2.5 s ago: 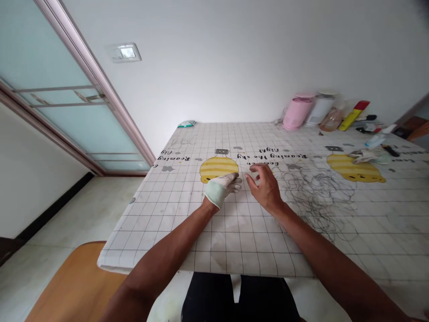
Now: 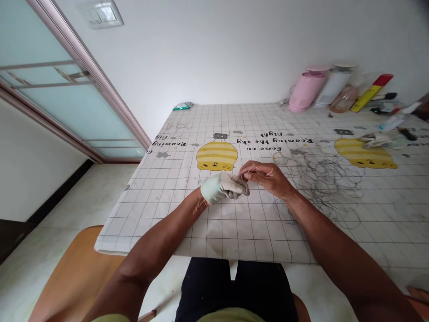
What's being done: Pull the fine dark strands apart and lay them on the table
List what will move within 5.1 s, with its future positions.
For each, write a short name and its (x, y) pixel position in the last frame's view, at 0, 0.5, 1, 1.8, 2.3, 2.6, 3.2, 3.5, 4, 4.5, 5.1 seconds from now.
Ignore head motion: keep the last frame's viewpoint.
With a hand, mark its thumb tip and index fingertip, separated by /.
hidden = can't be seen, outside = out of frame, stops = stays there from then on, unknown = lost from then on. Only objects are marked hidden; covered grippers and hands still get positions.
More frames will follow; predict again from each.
fine dark strand: (241, 179) (241, 191) (244, 188) (239, 186) (244, 179) (234, 173) (231, 171) (230, 173) (233, 167) (240, 164) (245, 165)
left hand: (246, 191)/(246, 194) (244, 210)/(244, 213) (248, 211)/(248, 214) (240, 206)/(239, 206) (247, 185)/(246, 189) (241, 169)/(242, 172) (220, 148)/(223, 158) (218, 147)/(219, 160) (219, 148)/(218, 154) (220, 149)/(226, 163) (235, 170)/(238, 175)
right hand: (247, 176)/(240, 178) (246, 189)/(247, 196) (246, 179)/(244, 183) (240, 177)/(240, 185) (246, 166)/(246, 175) (236, 180)/(240, 189) (238, 178)/(250, 190) (237, 179)/(246, 191) (240, 176)/(244, 188) (249, 170)/(256, 183) (250, 166)/(253, 176)

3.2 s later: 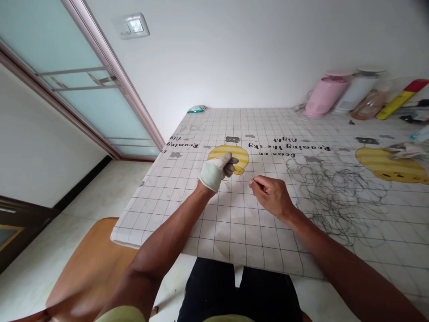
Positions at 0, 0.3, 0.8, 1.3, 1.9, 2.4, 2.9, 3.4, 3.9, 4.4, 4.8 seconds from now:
fine dark strand: (246, 174) (245, 177) (249, 171) (250, 170) (256, 171) (258, 182) (253, 179) (244, 156) (210, 129) (206, 127) (207, 126)
left hand: (233, 151)/(235, 162) (231, 150)/(231, 163) (232, 151)/(231, 157) (233, 152)/(238, 166) (246, 173)/(249, 179) (253, 186)/(254, 192) (247, 175)/(249, 180) (234, 167)/(234, 176) (233, 179)/(232, 186) stops
right hand: (250, 182)/(261, 195) (249, 183)/(257, 196) (252, 180)/(255, 193) (261, 175)/(267, 189) (262, 171)/(265, 181) (271, 164)/(262, 171) (254, 176)/(258, 186) (245, 155)/(254, 164) (210, 127)/(215, 133) (209, 129)/(216, 132) (242, 128)/(248, 131)

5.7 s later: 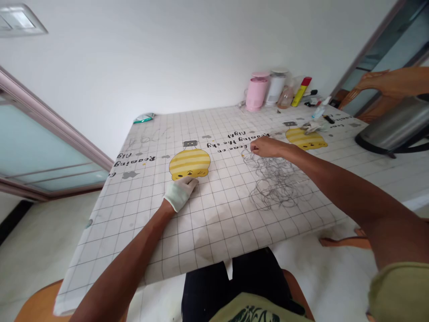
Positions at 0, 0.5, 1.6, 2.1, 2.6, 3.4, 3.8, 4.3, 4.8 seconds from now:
fine dark strand: hidden hidden hidden hidden (257, 148) (219, 149) (218, 168) stops
left hand: (196, 179)/(197, 186) (197, 180)/(197, 187) (197, 180)/(197, 185) (197, 180)/(196, 186) (195, 179)/(196, 184) (210, 172)/(215, 172) (207, 168)/(210, 171) (214, 172)/(219, 173) (215, 170)/(219, 177)
right hand: (256, 152)/(255, 155) (258, 168)/(255, 170) (285, 149)/(286, 149) unknown

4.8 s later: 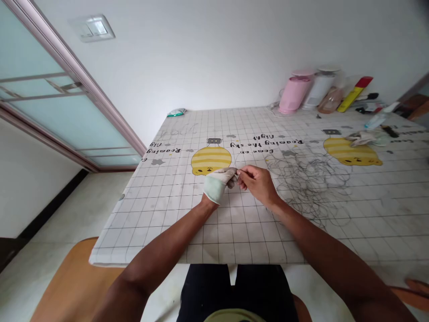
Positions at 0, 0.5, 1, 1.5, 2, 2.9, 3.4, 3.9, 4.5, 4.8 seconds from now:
fine dark strand: (237, 172) (238, 173) (240, 180) (242, 181) (239, 193) (237, 182) (234, 174) (232, 181) (235, 175) (235, 177)
left hand: (235, 170)/(238, 178) (235, 177)/(235, 182) (236, 188)/(234, 192) (239, 189)/(239, 193) (240, 202)/(240, 206) (235, 181)/(235, 188) (226, 170)/(230, 176) (228, 174)/(231, 180) (232, 178)/(234, 177) (232, 181)/(235, 181)
right hand: (237, 171)/(239, 179) (246, 165)/(241, 160) (251, 167)/(246, 172) (253, 160)/(243, 174) (240, 185)/(242, 196) (238, 178)/(237, 189) (241, 179)/(248, 191) (235, 182)/(237, 185) (238, 174)/(235, 176) (237, 175)/(235, 178)

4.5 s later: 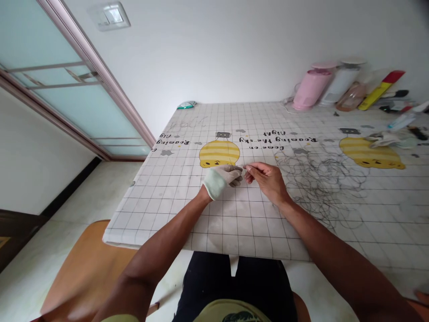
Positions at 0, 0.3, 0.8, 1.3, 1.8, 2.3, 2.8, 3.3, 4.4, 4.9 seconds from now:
fine dark strand: (243, 168) (243, 170) (241, 167) (240, 168) (240, 168) (236, 172) (233, 174) (231, 146) (193, 134) (196, 133)
left hand: (240, 171)/(243, 171) (240, 174)/(243, 175) (237, 166)/(239, 170) (238, 167)/(237, 174) (231, 158)/(237, 168) (229, 162)/(232, 159) (225, 165)/(229, 161) unknown
right hand: (247, 167)/(244, 169) (246, 168)/(243, 171) (247, 168)/(244, 171) (247, 173)/(241, 171) (247, 171)/(244, 173) (242, 178)/(238, 179) (239, 180)/(236, 185) (232, 143)/(232, 147) (195, 132)/(197, 136) (289, 152)/(293, 154)

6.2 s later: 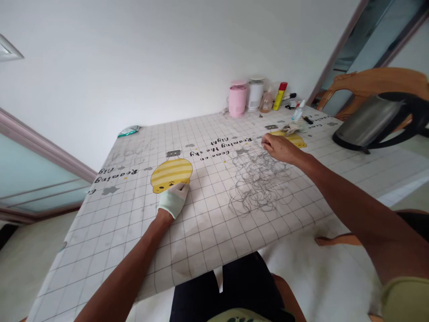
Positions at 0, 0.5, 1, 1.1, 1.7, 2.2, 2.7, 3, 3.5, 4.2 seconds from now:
fine dark strand: (261, 147) (258, 130) (206, 154) (202, 159) (198, 175) (198, 168) (193, 180) (194, 181) (194, 185) (196, 181)
left hand: (187, 186)/(187, 194) (186, 185)/(187, 192) (190, 161)/(197, 164) (188, 164)/(197, 167) (189, 176)/(194, 182) (178, 170)/(180, 172) (186, 174)/(193, 173) (188, 176)/(192, 171) (185, 177)/(193, 180) (192, 179)/(195, 172)
right hand: (264, 145)/(262, 145) (255, 124)/(258, 123) (211, 147)/(215, 148) (207, 152)/(211, 153) (202, 165)/(199, 159) (206, 171)/(205, 168) (196, 178)/(196, 176) (195, 174)/(197, 174) (194, 179)/(192, 173) (201, 179)/(195, 175)

